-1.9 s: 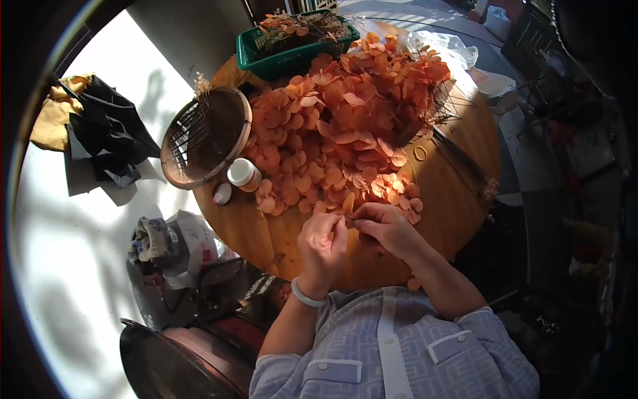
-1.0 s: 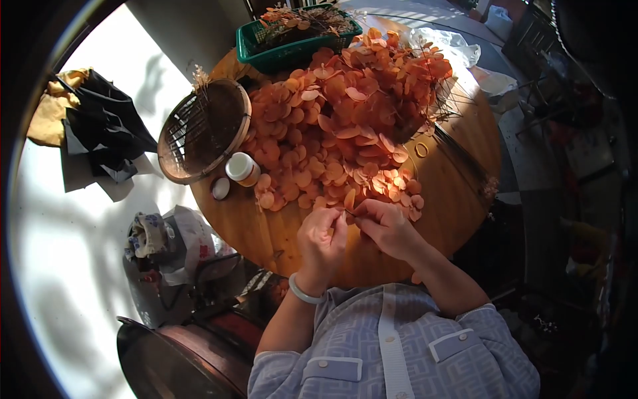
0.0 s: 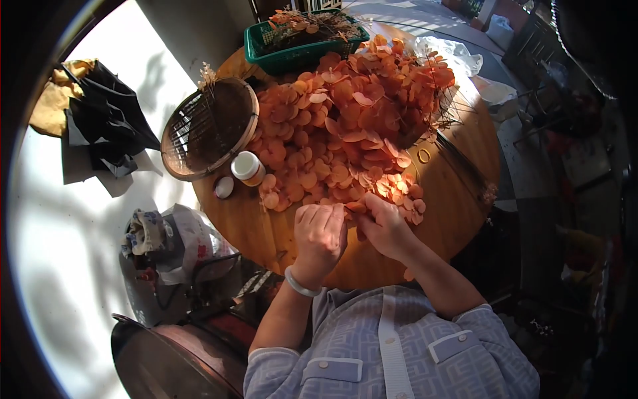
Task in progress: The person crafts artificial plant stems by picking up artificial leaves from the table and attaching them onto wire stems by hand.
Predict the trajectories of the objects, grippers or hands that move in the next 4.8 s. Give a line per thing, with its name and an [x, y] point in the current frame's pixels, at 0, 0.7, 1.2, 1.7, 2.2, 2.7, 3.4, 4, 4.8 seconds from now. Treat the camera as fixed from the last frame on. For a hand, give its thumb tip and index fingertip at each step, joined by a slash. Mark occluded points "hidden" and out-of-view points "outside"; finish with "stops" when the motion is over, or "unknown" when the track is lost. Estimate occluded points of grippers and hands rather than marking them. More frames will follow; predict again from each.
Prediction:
wire stem with orange leaves: [369, 225] [359, 217] [390, 233] [399, 217] [422, 190] [430, 186] [415, 213] [418, 227] [412, 224]
orange artificial leaf pair: [352, 208] [360, 214] [398, 247] [403, 249] hidden hidden hidden hidden hidden
orange artificial leaf pair: hidden hidden hidden hidden [338, 160] [367, 161] [377, 199] [384, 203] [390, 206]
left hand: [342, 218]/[341, 203] [352, 222]/[355, 219] [384, 252]/[389, 247] [393, 251]/[400, 230] [333, 166]/[337, 149] [358, 169]/[368, 159] [373, 203]/[376, 201] [377, 209]/[376, 206] [383, 213]/[383, 210]
right hand: [355, 213]/[352, 214] [362, 227]/[359, 231] [381, 201]/[378, 208] [397, 185]/[393, 193] [414, 178]/[407, 175] [427, 183]/[416, 159] [400, 207]/[398, 203] [402, 223]/[400, 213] [401, 201]/[393, 196]

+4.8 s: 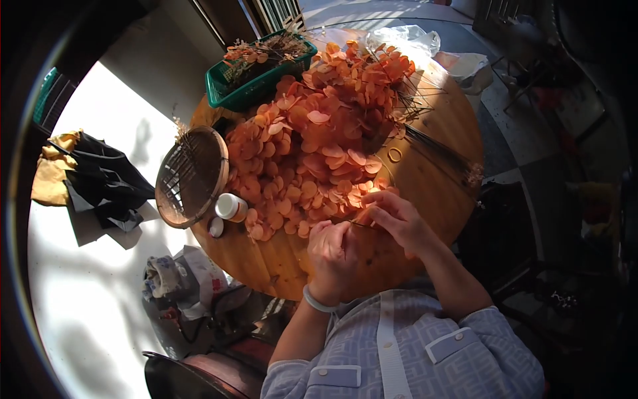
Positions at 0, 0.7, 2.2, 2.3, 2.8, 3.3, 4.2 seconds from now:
wire stem with orange leaves: [383, 231] [380, 221] [399, 217] [399, 218] [404, 227] [393, 237] [390, 230]
orange artificial leaf pair: [357, 218] [391, 253] hidden hidden hidden hidden hidden
orange artificial leaf pair: hidden hidden [365, 206] [367, 207] [373, 209] [377, 213] [398, 247]
left hand: [350, 227]/[350, 224] [383, 256]/[384, 247] [360, 215]/[363, 213] [360, 214]/[364, 213] [362, 215]/[365, 213] [367, 225]/[370, 219] [387, 249]/[389, 247]
right hand: [366, 211]/[359, 208] [371, 174]/[365, 182] [376, 211]/[369, 203] [380, 213]/[375, 207] [384, 223]/[380, 214] [375, 223]/[375, 225] [385, 180]/[381, 182]

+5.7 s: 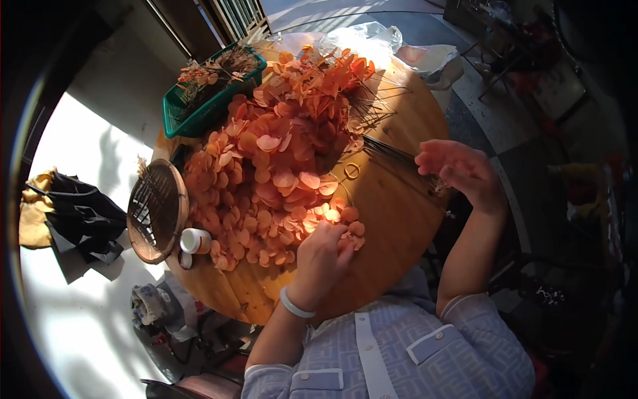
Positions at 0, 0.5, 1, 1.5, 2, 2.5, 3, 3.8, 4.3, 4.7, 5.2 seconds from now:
wire stem with orange leaves: [417, 193] [417, 193] [417, 193] [417, 193] [392, 168] [359, 225] [353, 242] [353, 277] [351, 278] [345, 276] [339, 271]
small orange artificial leaf pair: hidden hidden hidden [344, 239] [316, 244] [322, 247] [320, 260] [310, 271] [313, 272] [326, 275] [341, 299]
left hand: [351, 242]/[346, 230] [348, 248]/[352, 233] [349, 252]/[355, 244] [348, 246]/[349, 241] [305, 242]/[307, 231] [312, 248]/[319, 237] [316, 260]/[325, 259] [308, 268]/[314, 265] [312, 274]/[311, 269] [322, 279]/[321, 274] [340, 299]/[339, 295]
right hand: [443, 170]/[424, 148] [423, 284]/[421, 285] [417, 258]/[417, 254] [484, 201]/[478, 198] [394, 183]/[396, 181] [352, 230]/[339, 222] [336, 244]/[329, 242] [345, 276]/[338, 270] [344, 279]/[338, 274] [334, 275]/[330, 268] [322, 246]/[322, 248]

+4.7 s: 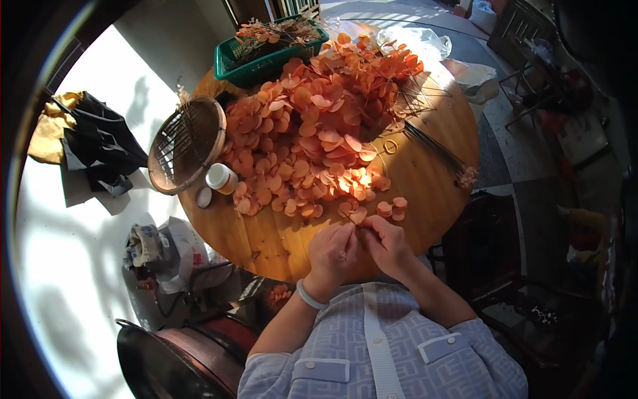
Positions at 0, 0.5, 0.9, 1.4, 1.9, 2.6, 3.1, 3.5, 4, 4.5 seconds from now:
wire stem with orange leaves: [373, 235] [370, 227] [359, 199] [316, 218] [313, 216] [334, 223] [335, 222] [330, 220] [335, 227] [357, 227]
small orange artificial leaf pair: [356, 228] [366, 256] [341, 244] [363, 247] [354, 247] [390, 233] [393, 229] [384, 246] [373, 265] [366, 275]
orange artificial leaf pair: hidden hidden [295, 213] [275, 199] [279, 201] [289, 206] [288, 213] [297, 208] [321, 222] [360, 244]
left hand: [351, 233]/[352, 226] [364, 256]/[365, 250] [301, 232]/[297, 212] [271, 207]/[269, 205] [276, 211]/[280, 207] [285, 214]/[288, 212] [285, 219]/[286, 214] [288, 214]/[288, 210] [317, 225]/[317, 224] [351, 249]/[351, 240]
right hand: [362, 231]/[360, 224] [358, 200]/[356, 203] [364, 144]/[358, 148] [291, 203]/[288, 195] [287, 196]/[286, 201] [308, 219]/[302, 211] [314, 217]/[303, 200] [305, 206]/[301, 199] [320, 201]/[321, 202] [341, 177]/[341, 188]

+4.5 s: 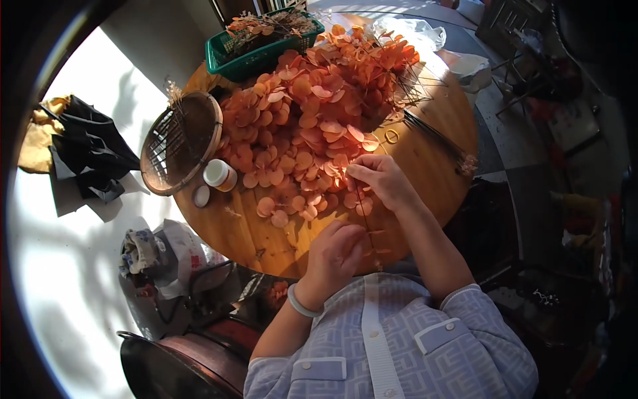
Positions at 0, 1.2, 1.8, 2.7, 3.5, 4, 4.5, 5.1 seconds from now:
wire stem with orange leaves: [366, 217] [364, 161] [359, 176] [364, 201] [367, 203] [374, 191] [366, 198] [373, 207]
orange artificial leaf pair: hidden [309, 158] [321, 203] [343, 176] [374, 222] hidden hidden hidden
orange artificial leaf pair: hidden hidden hidden hidden hidden [322, 210] [324, 204] [331, 195]
left hand: [364, 240]/[364, 231] [299, 148]/[297, 150] [317, 184]/[321, 183] [329, 191]/[329, 184] [360, 229]/[357, 223] [329, 216]/[321, 217] [330, 211]/[322, 205] [320, 203]/[326, 198]
right hand: [348, 168]/[348, 178] [348, 153]/[339, 146] [344, 176]/[336, 168] [342, 186]/[336, 182] [359, 144]/[356, 152] [348, 196]/[339, 184] [339, 198]/[332, 191] [347, 208]/[341, 199]

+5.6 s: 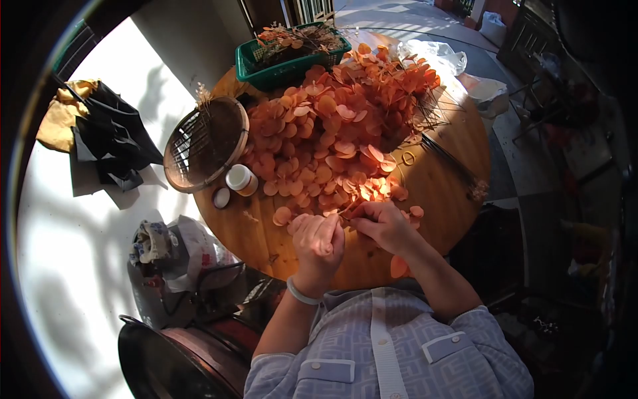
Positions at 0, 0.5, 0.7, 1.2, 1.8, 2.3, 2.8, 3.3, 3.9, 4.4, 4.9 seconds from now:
wire stem with orange leaves: [371, 234] [369, 249] [372, 249] [365, 227] [396, 85] hidden hidden hidden hidden hidden hidden
wire stem with bud tip: hidden hidden hidden hidden hidden hidden [458, 156] [466, 149] [394, 197] [379, 207] [374, 212]
orange artificial leaf pair: [346, 213] [352, 215] [375, 243] [370, 218] hidden hidden hidden hidden hidden hidden hidden
small orange artificial leaf pair: hidden hidden hidden hidden hidden hidden hidden [385, 192] [360, 205] [335, 203] [334, 204]
left hand: [336, 221]/[338, 215] [352, 225]/[351, 221] [365, 248]/[366, 245] [361, 218]/[369, 214] [311, 186]/[311, 183] [337, 195]/[333, 187] [409, 212]/[405, 209] [392, 203]/[387, 199] [362, 205]/[362, 201] [333, 200]/[336, 196] [332, 199]/[335, 197]
right hand: [351, 220]/[348, 223] [353, 212]/[354, 209] [357, 187]/[356, 187] [369, 207]/[360, 192] [419, 96]/[419, 98] [450, 144]/[455, 148] [455, 153]/[456, 155] [471, 157]/[468, 151] [375, 195]/[369, 188] [384, 212]/[378, 202] [384, 219]/[378, 209]

